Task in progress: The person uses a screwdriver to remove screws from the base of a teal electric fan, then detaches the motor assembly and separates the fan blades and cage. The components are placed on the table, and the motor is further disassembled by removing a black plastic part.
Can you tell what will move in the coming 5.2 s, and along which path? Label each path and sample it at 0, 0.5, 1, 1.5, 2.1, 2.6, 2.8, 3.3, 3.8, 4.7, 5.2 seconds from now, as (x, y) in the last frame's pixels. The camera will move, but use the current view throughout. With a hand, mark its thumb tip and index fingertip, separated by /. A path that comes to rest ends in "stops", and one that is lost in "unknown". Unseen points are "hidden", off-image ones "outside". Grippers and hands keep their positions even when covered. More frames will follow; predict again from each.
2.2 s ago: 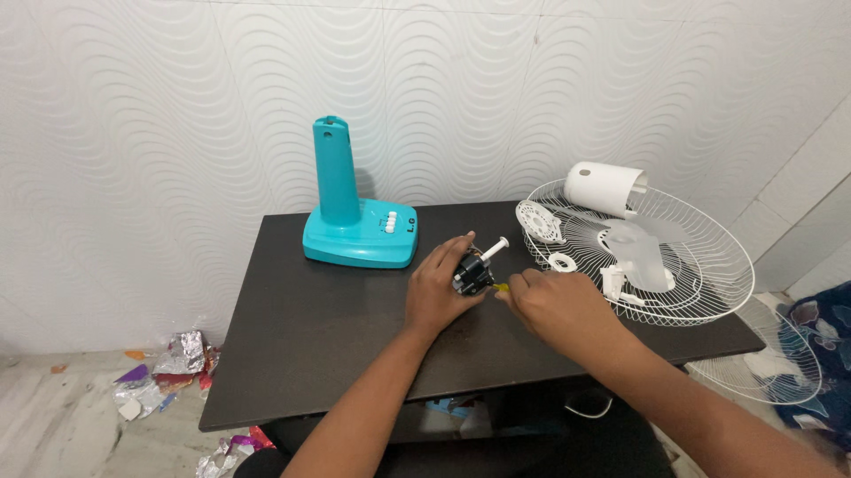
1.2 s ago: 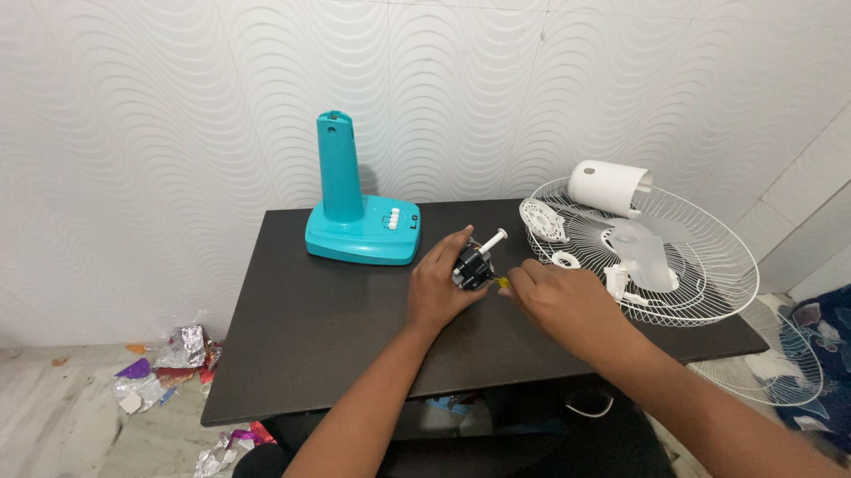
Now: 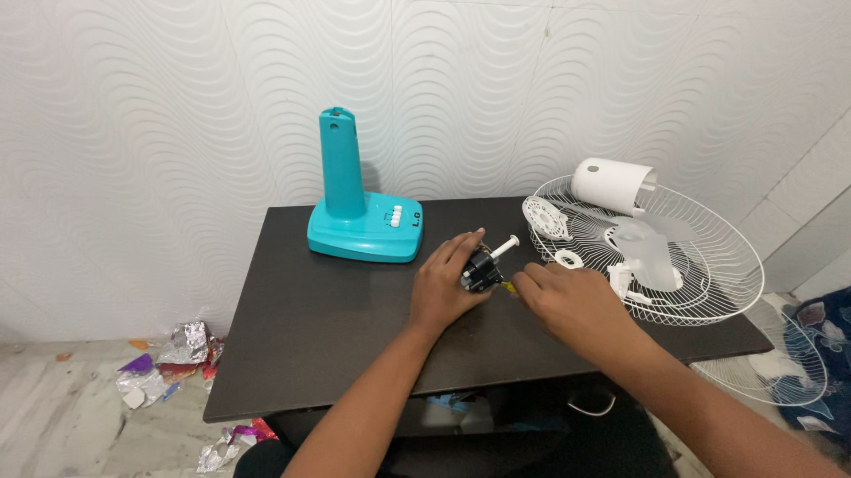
fan motor with black gearbox and white knob: (479, 270) (481, 276) (490, 283) (491, 283) (491, 282) (491, 281) (486, 276) (485, 275) (487, 276) stops
yellow-handled screwdriver: (511, 288) (515, 296) (525, 313) (527, 312) (527, 311) (536, 319) (528, 324) (521, 317) stops
left hand: (489, 288)/(481, 230) (486, 294)/(488, 239) (489, 305)/(502, 252) (487, 308)/(501, 251) (487, 306)/(501, 251) (487, 303)/(501, 246) (489, 299)/(493, 240) (487, 299)/(489, 237) (487, 298)/(491, 239) (489, 299)/(496, 243) (484, 303)/(497, 247)
right hand: (520, 298)/(528, 289) (530, 309)/(532, 296) (526, 325)/(533, 307) (526, 319)/(533, 307) (526, 315)/(528, 309) (532, 325)/(535, 310) (526, 335)/(528, 314) (519, 327)/(522, 308) (517, 326)/(522, 310) (512, 330)/(524, 316) (511, 322)/(515, 317)

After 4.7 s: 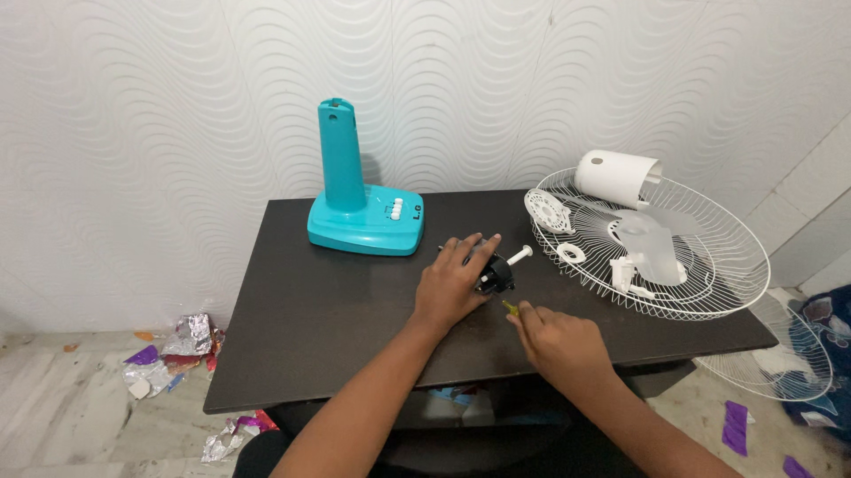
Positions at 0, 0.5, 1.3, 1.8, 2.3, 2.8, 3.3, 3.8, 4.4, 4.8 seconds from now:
fan motor with black gearbox and white knob: (489, 271) (490, 273) (492, 271) (480, 260) (471, 255) (476, 257) (492, 273) (492, 271) (500, 282) (496, 280)
yellow-handled screwdriver: (513, 311) (517, 312) (520, 309) (537, 306) (522, 281) (515, 283) (521, 300) (550, 311) (559, 298) (586, 287)
left hand: (490, 292)/(498, 236) (485, 296)/(499, 240) (487, 295)/(498, 238) (495, 277)/(480, 221) (491, 270)/(468, 213) (490, 271)/(476, 217) (493, 292)/(500, 240) (494, 291)/(502, 237) (502, 312)/(512, 233) (501, 310)/(511, 232)
right hand: (513, 323)/(525, 309) (512, 314)/(516, 310) (516, 306)/(520, 308) (528, 309)/(531, 295) (520, 292)/(524, 276) (517, 292)/(523, 282) (518, 304)/(529, 301) (546, 312)/(552, 312) (548, 301)/(555, 276) (564, 278)/(560, 270)

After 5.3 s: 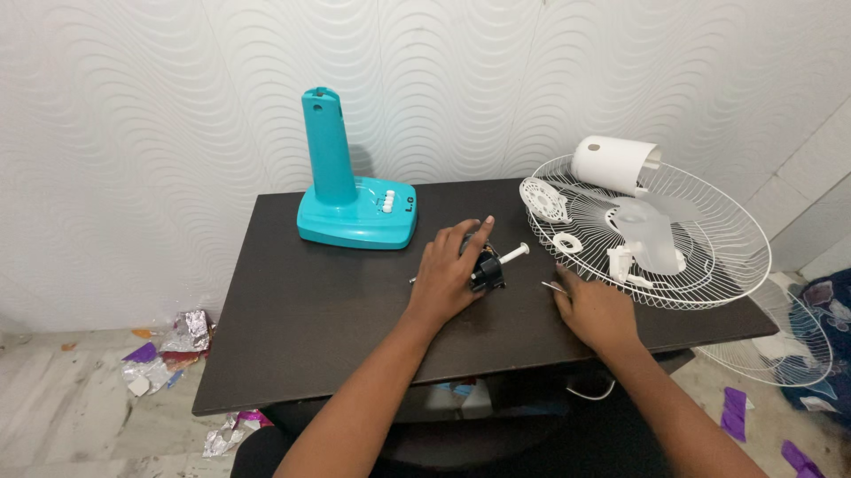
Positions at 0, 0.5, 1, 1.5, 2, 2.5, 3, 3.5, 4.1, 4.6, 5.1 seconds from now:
left hand: (486, 287)/(491, 220) (489, 286)/(491, 222) (488, 283)/(493, 222) (487, 284)/(492, 222) (488, 285)/(493, 223) (486, 286)/(492, 223) (486, 282)/(475, 225) (490, 285)/(475, 230) (472, 282)/(497, 237) (495, 311)/(500, 244) (485, 296)/(490, 225)
right hand: (558, 291)/(561, 267) (557, 292)/(564, 280) (559, 286)/(570, 269) (553, 286)/(558, 263) (549, 285)/(550, 268) (546, 287)/(551, 275) stops

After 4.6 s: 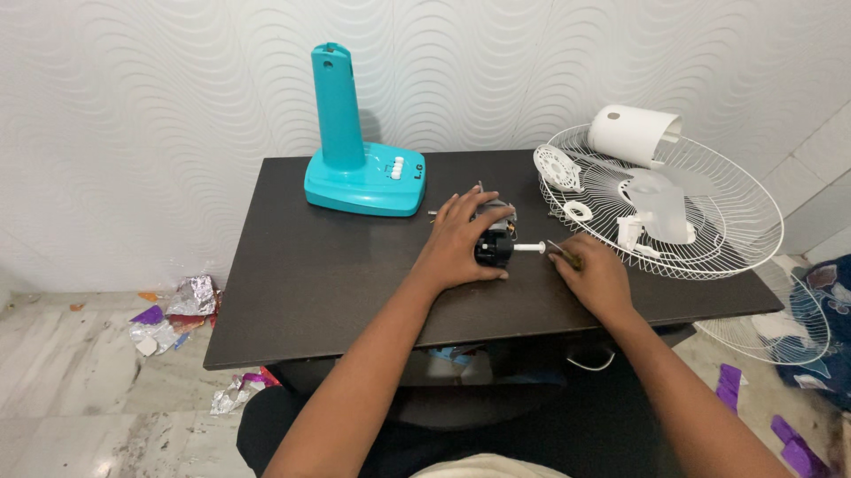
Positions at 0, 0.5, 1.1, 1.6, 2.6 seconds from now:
fan motor with black gearbox and white knob: (493, 236) (490, 229) (477, 220) (467, 213) (483, 213)
yellow-handled screwdriver: (565, 255) (562, 253) (566, 251) (568, 252) (551, 245)
left hand: (502, 280)/(510, 212) (493, 265)/(501, 193) (466, 247)/(440, 237) (441, 232)/(438, 203) (488, 246)/(487, 225)
right hand: (553, 259)/(559, 251) (551, 259)/(553, 248) (550, 255)/(560, 253) (553, 257)/(561, 252) (518, 242)/(518, 237)

